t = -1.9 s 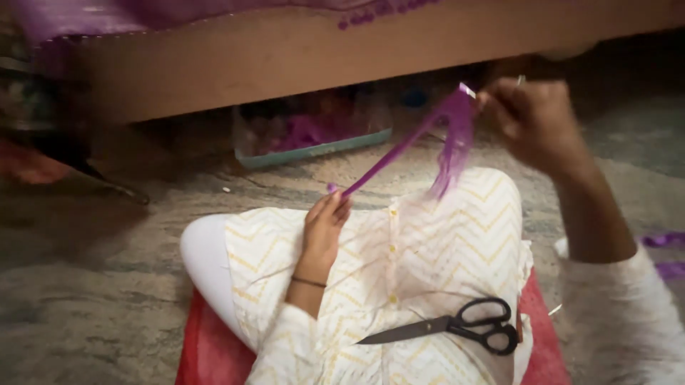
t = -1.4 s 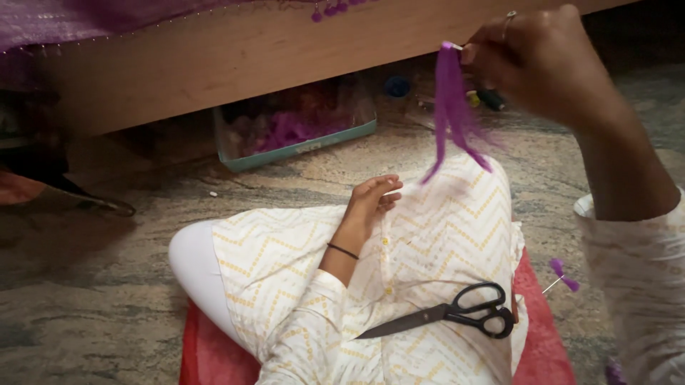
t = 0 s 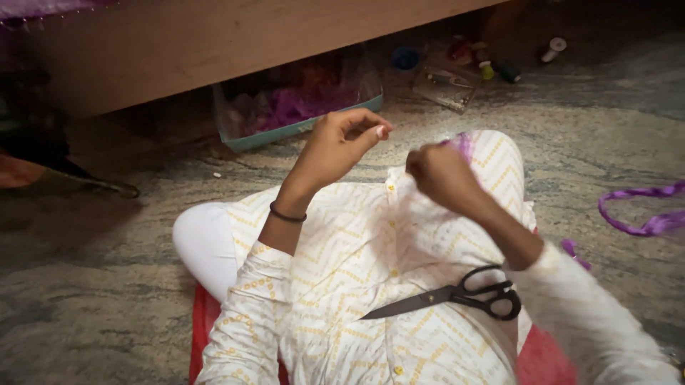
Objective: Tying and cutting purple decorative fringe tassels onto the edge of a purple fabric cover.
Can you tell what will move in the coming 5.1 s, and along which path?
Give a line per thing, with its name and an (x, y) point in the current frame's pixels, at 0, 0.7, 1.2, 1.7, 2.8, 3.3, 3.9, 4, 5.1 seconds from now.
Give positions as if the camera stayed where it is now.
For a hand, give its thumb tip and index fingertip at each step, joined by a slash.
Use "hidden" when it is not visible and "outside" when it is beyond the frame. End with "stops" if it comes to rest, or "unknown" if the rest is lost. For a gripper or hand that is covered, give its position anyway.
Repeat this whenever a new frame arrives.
purple thread bundle with needle: (460, 147) (469, 132) (474, 113) (499, 121) (474, 163) (472, 174) (467, 176) (466, 171) (473, 181)
brown comb: (523, 290) (523, 290) (523, 290) (523, 290) (457, 169) (517, 151) (467, 157) (508, 118) (532, 138)
left hand: (384, 130)/(390, 126) (483, 73)/(490, 61) (480, 61)/(481, 57) (523, 10)/(526, 18) (426, 215)/(432, 216) (418, 217)/(425, 217) (419, 211)/(426, 212) (420, 209)/(427, 210) (416, 200)/(422, 194)
right hand: (416, 172)/(416, 172) outside/(504, 6) outside/(506, 23) unknown

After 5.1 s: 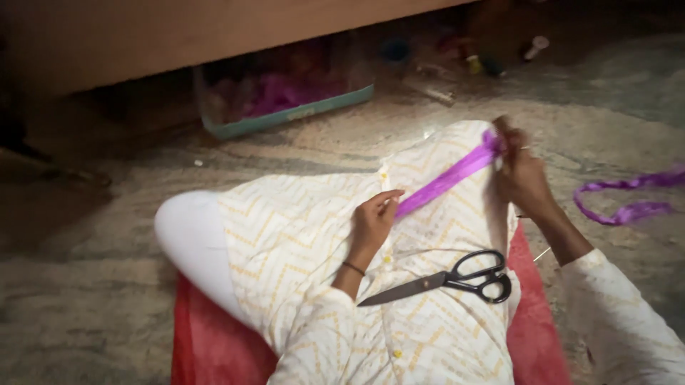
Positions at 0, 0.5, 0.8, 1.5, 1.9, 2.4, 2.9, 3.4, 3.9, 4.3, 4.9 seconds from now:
purple thread bundle with needle: (447, 180) (446, 181) (446, 177) (445, 175) (444, 170) (435, 170) (435, 170) (439, 170) (438, 169) (439, 168) (443, 166)
brown comb: (503, 139) (481, 158) (494, 144) (514, 147) (446, 182) (475, 159) (468, 160) (500, 134) (504, 119) (474, 144) (526, 126)
left hand: (393, 198)/(399, 192) (390, 196)/(393, 190) (388, 194)/(388, 190) (384, 194)/(385, 189) (383, 193)/(383, 188) (383, 195)/(383, 190) (386, 194)/(385, 190) (389, 196)/(389, 191) (390, 195)/(391, 189) stops
right hand: (495, 155)/(502, 141) (502, 169)/(508, 164) (503, 164)/(498, 135) (510, 170)/(513, 169) (459, 191)/(445, 164) (458, 180)/(446, 154) (479, 165)/(470, 134) (481, 163)/(488, 157) (481, 146)/(489, 129) (488, 151)/(488, 149) (509, 152)/(512, 147)

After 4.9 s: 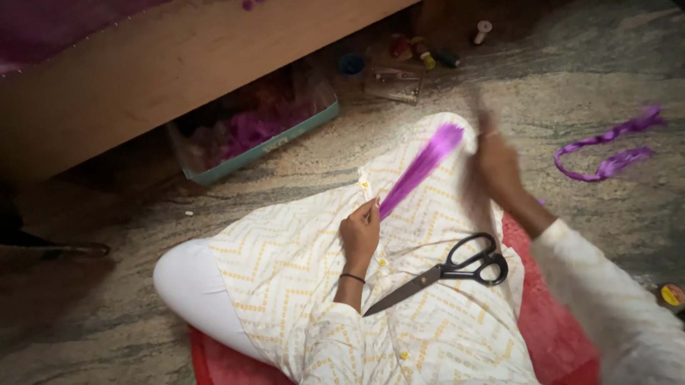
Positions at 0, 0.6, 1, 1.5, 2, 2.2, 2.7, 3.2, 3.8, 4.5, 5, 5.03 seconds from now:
brown comb: (481, 115) (428, 169) (454, 127) (424, 154) (438, 149) (452, 146) (450, 143) (487, 109) (477, 113) (416, 183) (431, 166) (445, 155)
right hand: (480, 140)/(481, 134) (447, 174)/(436, 163) (462, 152)/(462, 146) (441, 161)/(426, 141) (456, 148)/(445, 140) (460, 141)/(466, 141) (460, 148)/(458, 141) (491, 134)/(487, 122) (477, 130)/(482, 126) (450, 175)/(441, 156) (454, 174)/(445, 170) (461, 163)/(459, 164)

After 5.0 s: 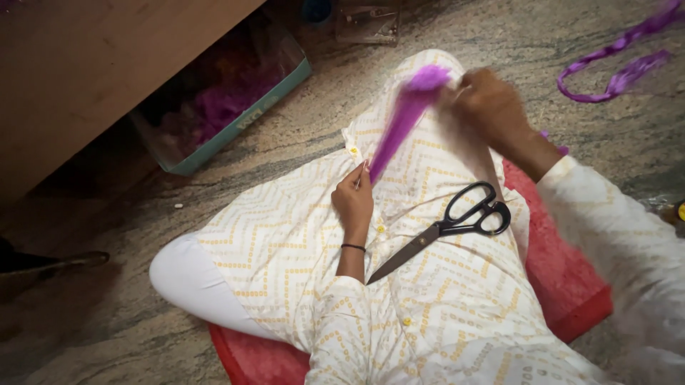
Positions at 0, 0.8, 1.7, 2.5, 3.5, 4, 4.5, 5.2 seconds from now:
purple thread bundle with needle: (402, 120) (403, 118) (406, 119) (403, 117) (356, 146) (353, 174) (342, 165) (301, 122)
brown comb: (429, 95) (452, 67) (463, 63) (445, 73) (366, 233) stops
left hand: (365, 166)/(363, 161) (363, 167)/(361, 161) (361, 163)/(358, 162) (362, 163)/(361, 161) (310, 171)/(295, 196) (322, 209)/(300, 220) (297, 196)/(287, 204) (265, 88)/(266, 84)
right hand: (450, 101)/(448, 103) (470, 83)/(461, 73) (477, 79)/(475, 74) (471, 99)/(466, 99) (581, 55)/(565, 32) (492, 82)/(484, 66) (415, 86)/(397, 56) (276, 82)/(276, 80)

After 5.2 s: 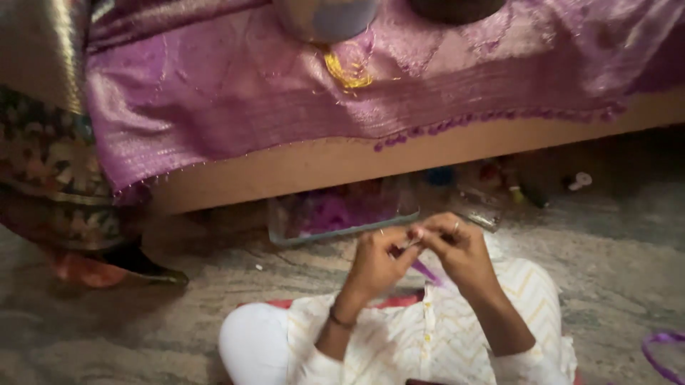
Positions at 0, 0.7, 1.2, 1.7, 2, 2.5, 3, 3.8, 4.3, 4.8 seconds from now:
purple thread bundle with needle: (424, 269) (403, 215) (387, 192) (380, 205) (379, 206) (381, 201) (387, 216) (373, 215) (356, 228) (357, 223)
left hand: (413, 238)/(411, 233) (368, 150)/(369, 145) (373, 177)/(374, 176) (367, 182)/(369, 182) (367, 183)/(369, 182) (369, 186)/(371, 185) (369, 187)/(371, 185) (368, 185)/(367, 169) (357, 170)/(369, 168) (356, 172)/(370, 171)
right hand: (420, 236)/(418, 233) (408, 184)/(403, 180) (388, 173)/(384, 168) (383, 179)/(379, 174) (384, 179)/(379, 174) (381, 180)/(378, 176) (382, 181)/(379, 177) (379, 182)/(380, 175) (362, 164)/(358, 159) (362, 150)/(358, 153)

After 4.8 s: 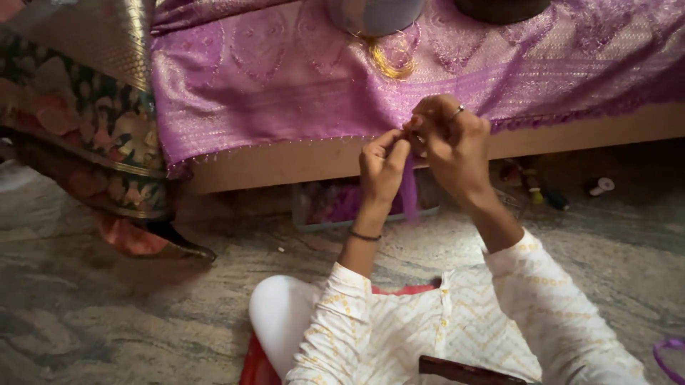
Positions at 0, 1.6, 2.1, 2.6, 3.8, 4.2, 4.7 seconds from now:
purple thread bundle with needle: (409, 187) hidden hidden (468, 195) (443, 163) (426, 182) (429, 213)
left hand: (405, 142)/(419, 141) (420, 158)/(432, 159) (421, 166)/(419, 151) (412, 169)/(407, 171) (422, 164)/(431, 164) (417, 158)/(430, 158) (418, 157)/(430, 158)

